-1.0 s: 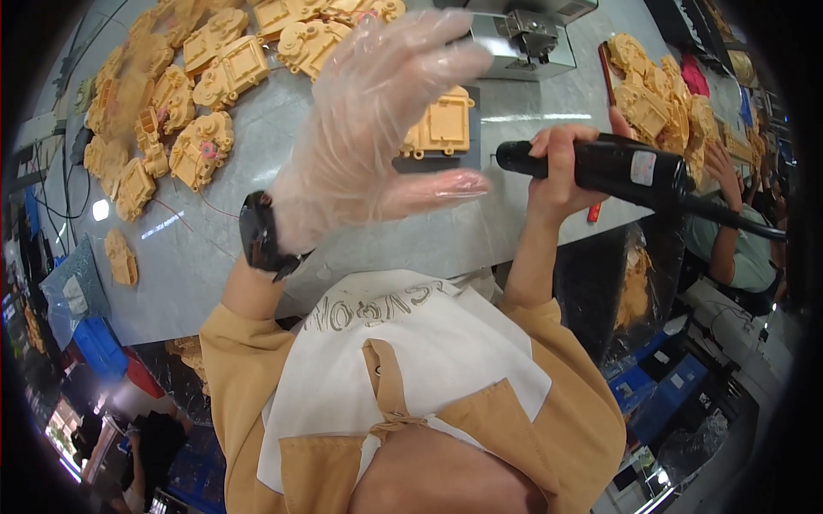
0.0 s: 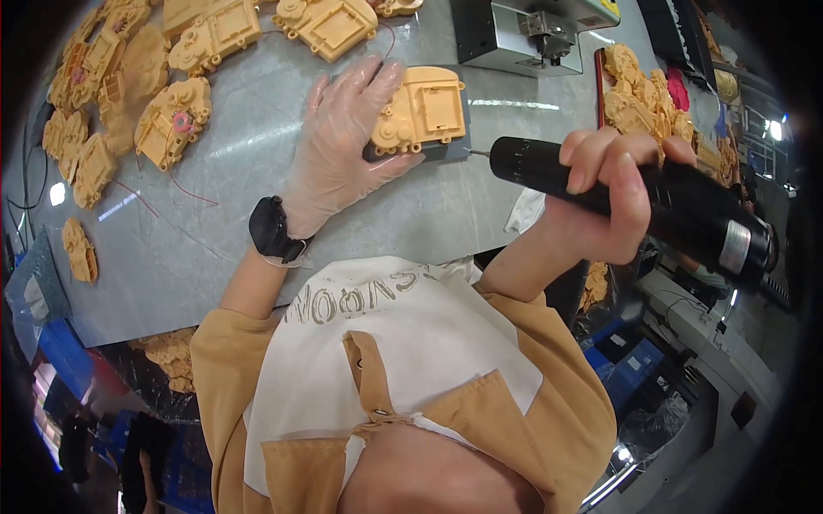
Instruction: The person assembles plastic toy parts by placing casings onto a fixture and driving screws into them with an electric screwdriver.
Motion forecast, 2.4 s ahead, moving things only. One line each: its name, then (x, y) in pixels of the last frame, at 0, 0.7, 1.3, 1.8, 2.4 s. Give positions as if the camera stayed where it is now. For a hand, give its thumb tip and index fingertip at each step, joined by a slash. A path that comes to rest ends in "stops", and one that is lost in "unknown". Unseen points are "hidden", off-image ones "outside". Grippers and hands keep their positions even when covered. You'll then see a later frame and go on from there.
black electric screwdriver: (637, 195) (596, 142) (595, 133) (566, 138) (571, 141)
right hand: (631, 166)/(676, 120) (547, 103)/(610, 58) (553, 96)/(571, 84) (552, 125)/(555, 119) (558, 112)/(609, 67)

